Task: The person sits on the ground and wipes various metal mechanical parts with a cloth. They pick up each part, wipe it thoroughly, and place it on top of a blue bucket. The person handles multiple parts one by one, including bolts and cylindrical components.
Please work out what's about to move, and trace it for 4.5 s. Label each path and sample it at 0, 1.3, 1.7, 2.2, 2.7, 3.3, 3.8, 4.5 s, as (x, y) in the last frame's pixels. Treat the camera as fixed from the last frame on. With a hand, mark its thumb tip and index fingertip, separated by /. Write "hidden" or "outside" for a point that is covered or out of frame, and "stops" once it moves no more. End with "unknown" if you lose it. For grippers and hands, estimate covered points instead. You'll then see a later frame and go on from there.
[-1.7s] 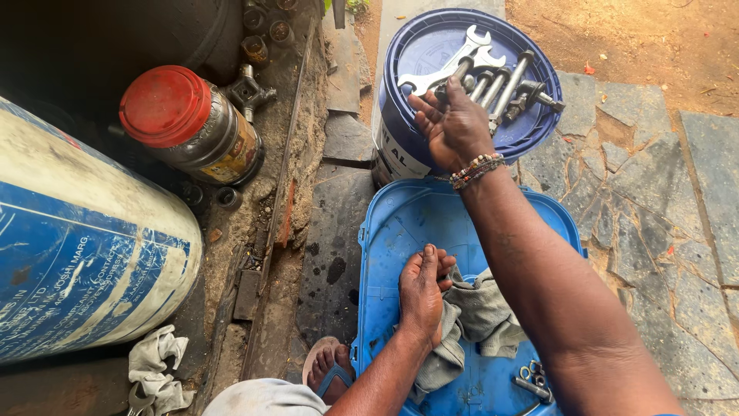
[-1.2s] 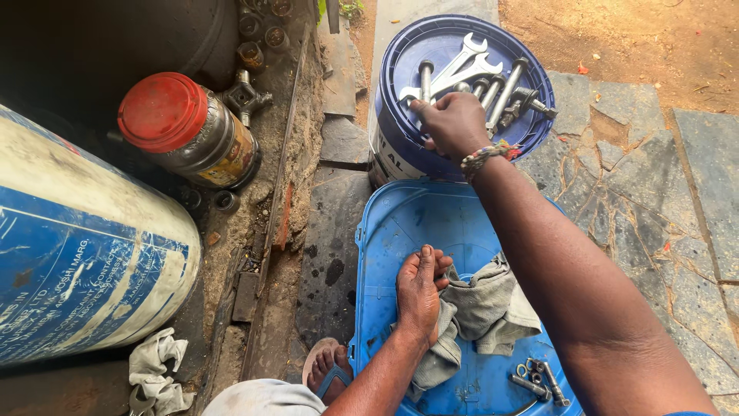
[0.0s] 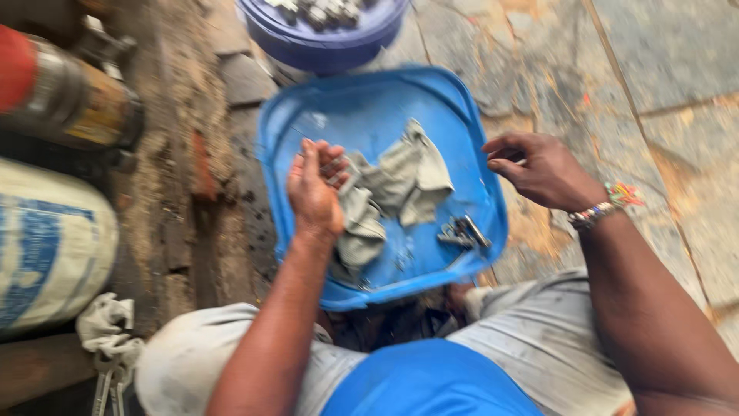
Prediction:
grey cloth rag: (390, 194) (376, 199) (367, 199) (360, 196) (365, 205) (375, 199) (338, 213) (364, 222)
short hex-head bolt: (476, 232) (422, 176) (409, 189) (403, 203) (408, 192) (414, 180) (396, 211) (391, 196)
left hand: (305, 145)/(325, 150) (396, 197)/(396, 179) (381, 185)/(375, 174) (383, 192)/(380, 185) (390, 186)/(385, 182) (382, 188)/(393, 188) (370, 197)/(375, 184) (350, 185)/(360, 190)
right hand: (492, 165)/(487, 156) (433, 185)/(418, 181) (406, 201)/(402, 183) (399, 214)/(405, 200) (400, 216)/(409, 204) (405, 201)/(406, 175) (386, 226)/(381, 207) (384, 212)/(382, 191)

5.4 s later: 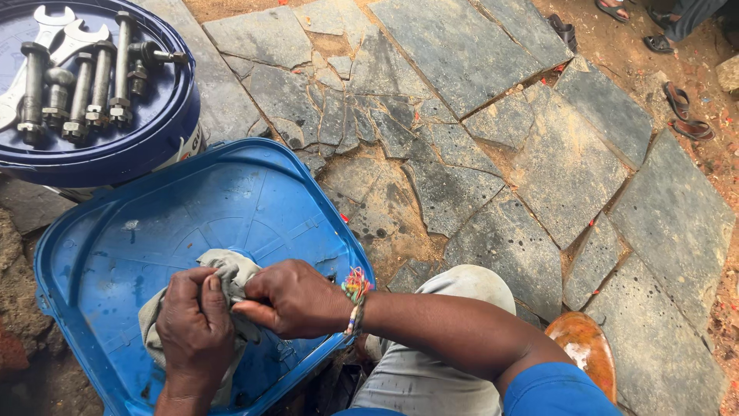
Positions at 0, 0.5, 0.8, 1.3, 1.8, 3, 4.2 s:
grey cloth rag: (219, 306) (231, 309) (221, 304) (226, 328) (216, 322) (217, 321) (152, 317)
short hex-head bolt: (235, 280) (238, 274) (239, 261) (233, 284) (228, 295) hidden (261, 242)
left hand: (212, 277)/(213, 274) (205, 285)/(208, 283) (164, 281)/(186, 273) (213, 314)/(223, 285) (218, 319)/(215, 299) (229, 318)/(221, 299) (137, 294)/(156, 288)
right hand: (240, 314)/(261, 309) (250, 290)/(236, 272) (242, 256)/(253, 253) (241, 292)/(231, 281) (231, 300)/(227, 292) (244, 299)/(247, 291) (263, 255)/(251, 251)

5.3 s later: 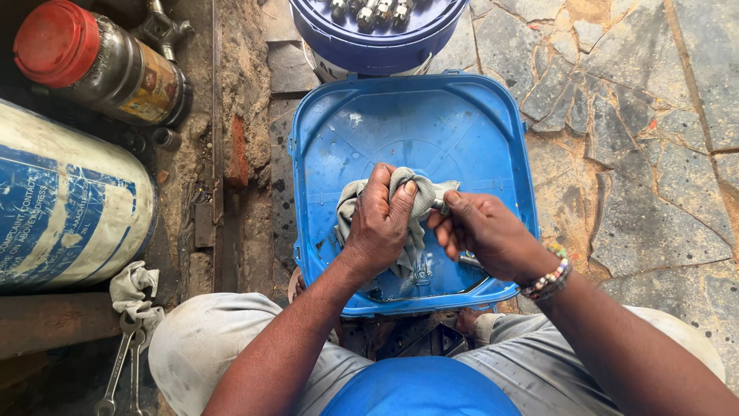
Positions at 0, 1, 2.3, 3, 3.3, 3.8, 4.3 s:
grey cloth rag: (402, 214) (395, 217) (363, 200) (364, 192) (373, 198) (404, 214) (395, 218)
short hex-head bolt: (440, 207) (429, 199) (483, 202) (509, 205) stops
cylindrical metal pin: (471, 262) (471, 262) (471, 262) (471, 262) (455, 241) (429, 207) hidden
left hand: (410, 182)/(408, 186) (401, 178)/(404, 180) (317, 142)/(326, 143) (321, 141)/(333, 131) (350, 148)/(361, 145) (436, 221)/(443, 211) (369, 172)/(395, 181)
right hand: (444, 196)/(429, 219) (436, 209)/(429, 199) (497, 192)/(492, 185) (475, 244)/(478, 232) (466, 256)/(467, 246) (448, 203)/(452, 188) (413, 228)/(418, 181)

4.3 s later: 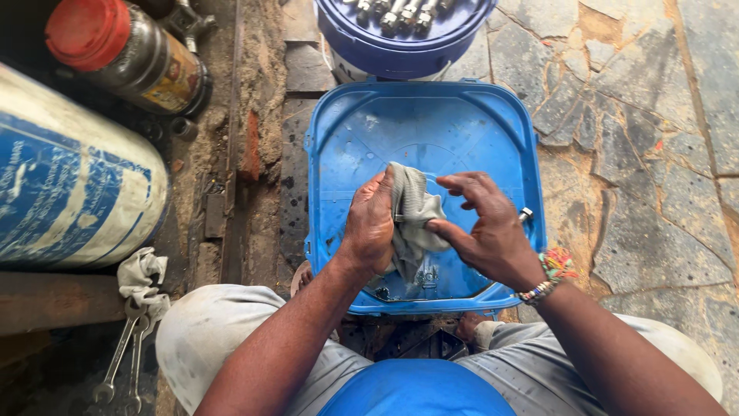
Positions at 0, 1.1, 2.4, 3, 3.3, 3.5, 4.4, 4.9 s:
grey cloth rag: (411, 217) (423, 201) (419, 206) (421, 206) (423, 206) (421, 205) (414, 201) (415, 201)
cylindrical metal pin: hidden (454, 200) (452, 207) (451, 208) (451, 209) (451, 210) (407, 203) (396, 185)
left hand: (389, 170)/(413, 180) (431, 198)/(427, 190) (425, 197)/(426, 188) (427, 196)/(428, 189) (424, 195)/(424, 186) (425, 195)/(427, 184) (427, 208)/(435, 198) (424, 193)/(426, 184)
right hand: (429, 228)/(437, 182) (454, 208)/(456, 206) (452, 210)/(448, 213) (450, 218)/(452, 214) (452, 211)/(445, 218) (453, 221)/(456, 211) (439, 214)/(423, 227) (432, 228)/(438, 239)

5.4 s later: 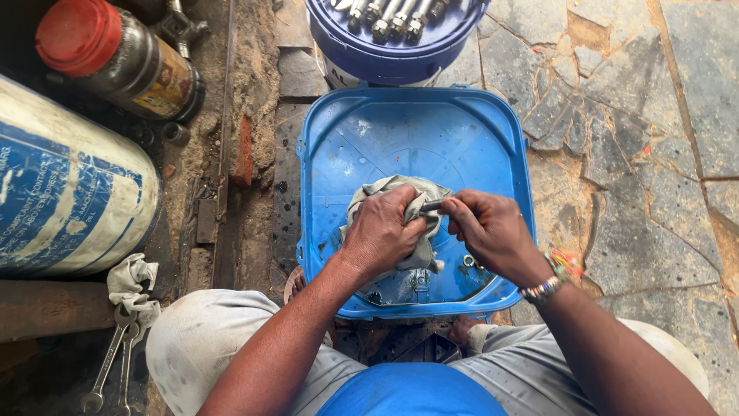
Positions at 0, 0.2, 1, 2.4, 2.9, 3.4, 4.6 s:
grey cloth rag: (404, 214) (410, 224) (413, 236) (410, 234) (416, 236) (412, 227) (416, 243)
cylindrical metal pin: (433, 206) (437, 204) (441, 218) (439, 212) (451, 206) (436, 213) (441, 213)
left hand: (423, 215)/(411, 211) (418, 218)/(421, 205) (412, 211)/(422, 202) (401, 190)/(418, 196) (413, 201)/(424, 193) (410, 197)/(422, 190) (415, 200)/(427, 203)
right hand: (448, 204)/(444, 214) (444, 206)/(437, 215) (446, 212)/(438, 239) (445, 218)/(435, 222) (446, 212)/(450, 204) (446, 226)/(439, 220) (446, 221)/(453, 215)

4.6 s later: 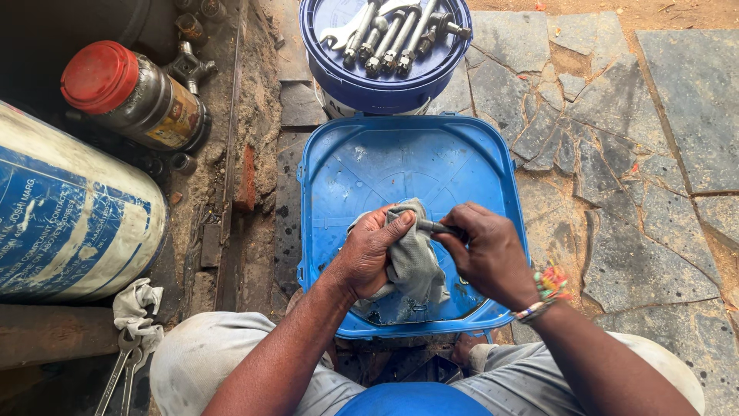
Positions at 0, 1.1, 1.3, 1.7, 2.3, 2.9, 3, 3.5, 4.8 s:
grey cloth rag: (411, 257) (410, 254) (411, 257) (396, 234) (397, 242) (400, 245) (400, 245) (404, 243) (399, 231)
left hand: (409, 216)/(420, 219) (408, 218)/(419, 217) (412, 216)/(424, 219) (393, 203)/(405, 192) (414, 215)/(417, 218) (406, 215)/(405, 205) (405, 224)/(408, 211) (408, 219)/(408, 211) (428, 239)/(432, 217)
right hand: (439, 235)/(446, 229) (438, 239)/(438, 231) (443, 232)/(451, 227) (441, 229)/(444, 244) (430, 247)/(429, 234) (426, 243)/(428, 227) (429, 242)/(429, 228) (436, 237)/(434, 228) (446, 234)/(435, 220)

